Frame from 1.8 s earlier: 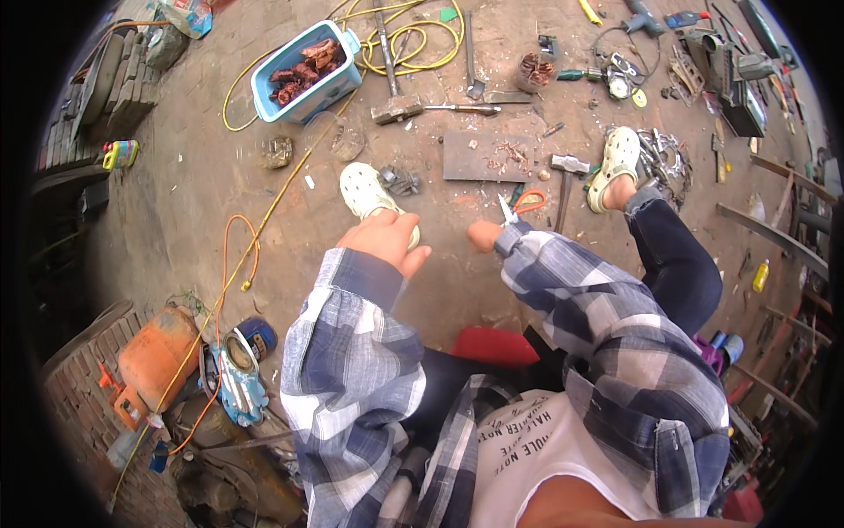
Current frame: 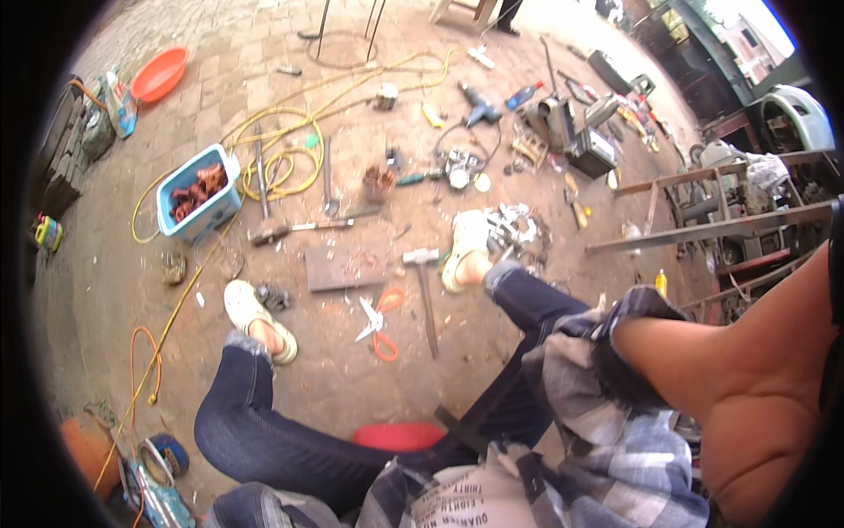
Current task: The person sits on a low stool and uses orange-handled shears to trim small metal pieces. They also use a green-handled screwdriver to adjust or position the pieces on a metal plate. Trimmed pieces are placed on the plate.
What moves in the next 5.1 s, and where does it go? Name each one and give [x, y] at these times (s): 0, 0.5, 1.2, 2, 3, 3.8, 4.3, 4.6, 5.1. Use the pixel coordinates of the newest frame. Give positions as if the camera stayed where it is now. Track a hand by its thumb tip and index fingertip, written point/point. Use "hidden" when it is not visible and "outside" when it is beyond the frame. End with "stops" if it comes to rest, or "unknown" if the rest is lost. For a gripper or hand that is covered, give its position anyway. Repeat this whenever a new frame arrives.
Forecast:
orange-handled shears: [376, 322] [376, 322] [376, 322] [376, 322] [378, 346] [372, 359] [393, 395] [409, 436] [417, 446]
small metal piece: hidden hidden [368, 274] [310, 356] [284, 321] [296, 323] [358, 375] [381, 428] hidden

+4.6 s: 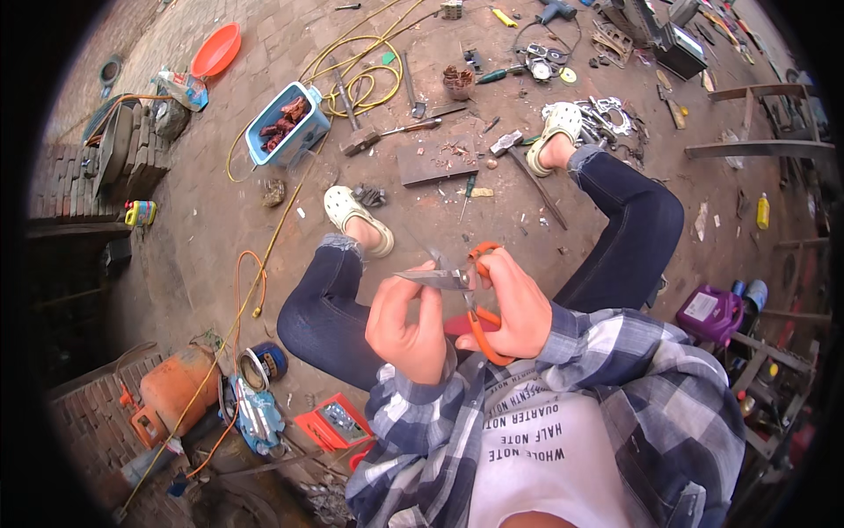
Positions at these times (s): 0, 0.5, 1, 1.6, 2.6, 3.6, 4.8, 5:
orange-handled shears: [468, 281] [479, 294] [470, 294] [471, 297] [470, 295] [471, 294] [493, 256] [494, 255]
small metal piece: [434, 265] hidden hidden hidden hidden hidden [460, 293] [461, 295]
left hand: [429, 282]/[424, 269] [429, 286]/[425, 275] [426, 271]/[425, 260] [429, 279]/[436, 284] [432, 282]/[435, 285] [440, 286]/[441, 286] [458, 300]/[461, 311] [461, 304]/[462, 314]
right hand: [463, 342]/[475, 268] [464, 343]/[486, 286] [458, 321]/[483, 287] [464, 324]/[483, 288] [465, 320]/[480, 290] [465, 313]/[480, 285] [469, 288]/[472, 301] [472, 290]/[473, 302]

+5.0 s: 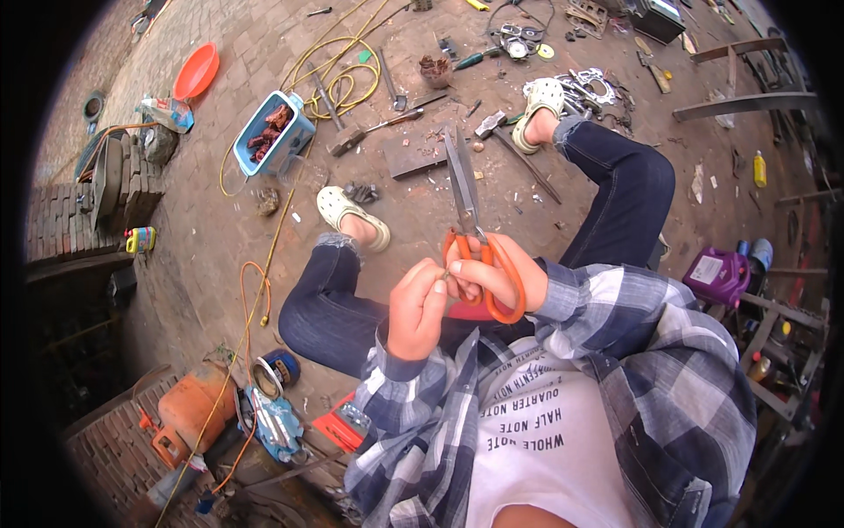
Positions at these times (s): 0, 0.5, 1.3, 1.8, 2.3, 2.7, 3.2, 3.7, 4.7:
orange-handled shears: [470, 228] [477, 232] [477, 231] [474, 235] [475, 233] [476, 233] [476, 230] [488, 223] [482, 220]
left hand: [446, 281]/[450, 291] [440, 281]/[440, 283] [437, 276]/[435, 266] [438, 278]/[437, 268] [443, 276]/[440, 269] [442, 275]/[440, 270] [453, 279]/[451, 274] [450, 268]/[448, 267] [440, 266]/[441, 264]

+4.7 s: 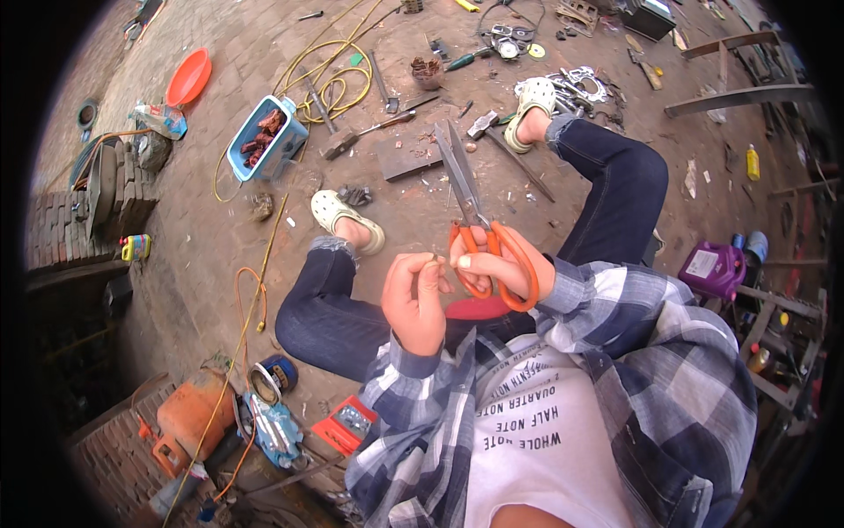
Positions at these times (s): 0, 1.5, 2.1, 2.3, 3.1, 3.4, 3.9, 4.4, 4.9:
orange-handled shears: [476, 218] [468, 285] [464, 274] [462, 272] [456, 271] [457, 272] [455, 272] [455, 274] [468, 251]
small metal piece: [439, 260] [429, 278] [426, 274] [424, 272] hidden hidden hidden hidden [416, 284]
left hand: [435, 264]/[436, 263] [420, 281]/[422, 279] [416, 279]/[424, 278] [415, 277]/[422, 278] [422, 281]/[416, 272] [426, 281]/[419, 273] [418, 279]/[417, 272] [414, 282]/[408, 279] [417, 291]/[413, 292]
right hand: [463, 270]/[462, 262] [466, 319]/[476, 268] [471, 317]/[470, 250] [469, 315]/[469, 249] [459, 312]/[465, 250] [456, 315]/[465, 254] [456, 312]/[468, 252] [457, 313]/[469, 255] [453, 291]/[464, 267]

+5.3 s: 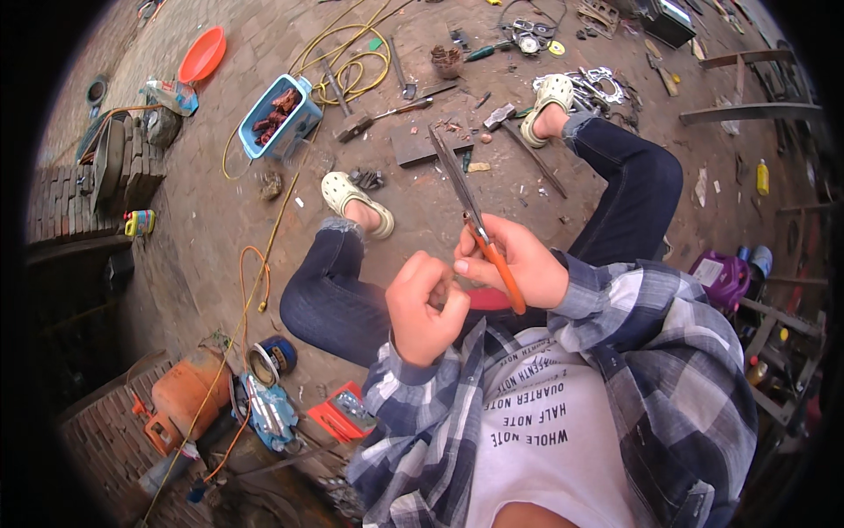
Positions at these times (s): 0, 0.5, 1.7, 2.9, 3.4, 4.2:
orange-handled shears: [477, 227] [487, 217] [499, 251] [472, 274] [472, 272] [467, 277]
small metal piece: [452, 273] [456, 266] [437, 262] hidden hidden hidden
left hand: [452, 284]/[446, 283] [449, 274]/[444, 270] [433, 271]/[427, 259] [433, 272]/[419, 262] [432, 263]/[429, 250] [434, 268]/[436, 265]
right hand: [457, 270]/[464, 254] [462, 260]/[466, 256] [482, 293]/[489, 262] [458, 307]/[477, 264] [460, 304]/[480, 258] [460, 295]/[479, 258]

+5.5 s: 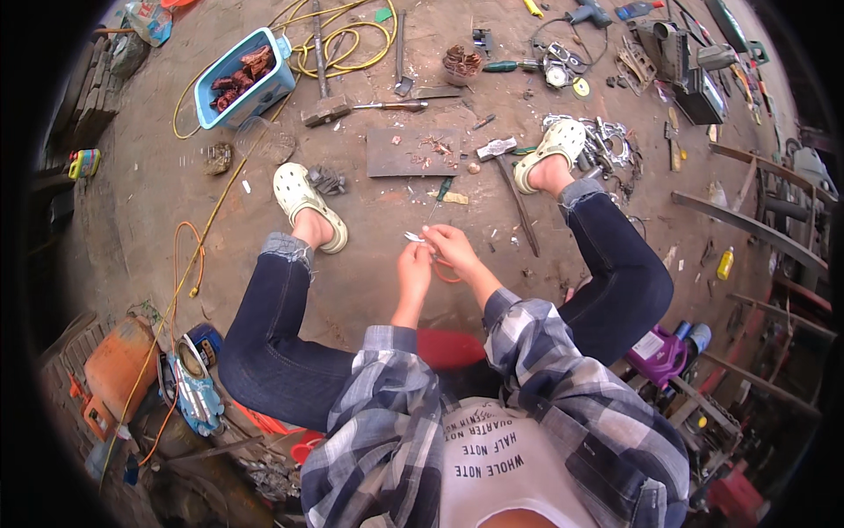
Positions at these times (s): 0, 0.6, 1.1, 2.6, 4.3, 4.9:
green-handled screwdriver: [443, 191] [443, 191] [450, 197] [416, 170] [407, 160] [397, 171]
small metal piece: [426, 243] [412, 181] [400, 170] hidden hidden hidden
left hand: [422, 242]/[430, 250] [407, 180]/[411, 184] [399, 171]/[395, 176] [409, 180]/[407, 177] [422, 174]/[413, 166] [406, 178]/[398, 169]
right hand: [426, 229]/[423, 238] [450, 199]/[450, 203] [448, 195]/[462, 199] [425, 179]/[427, 170] [407, 167]/[422, 161] [512, 204]/[527, 207]

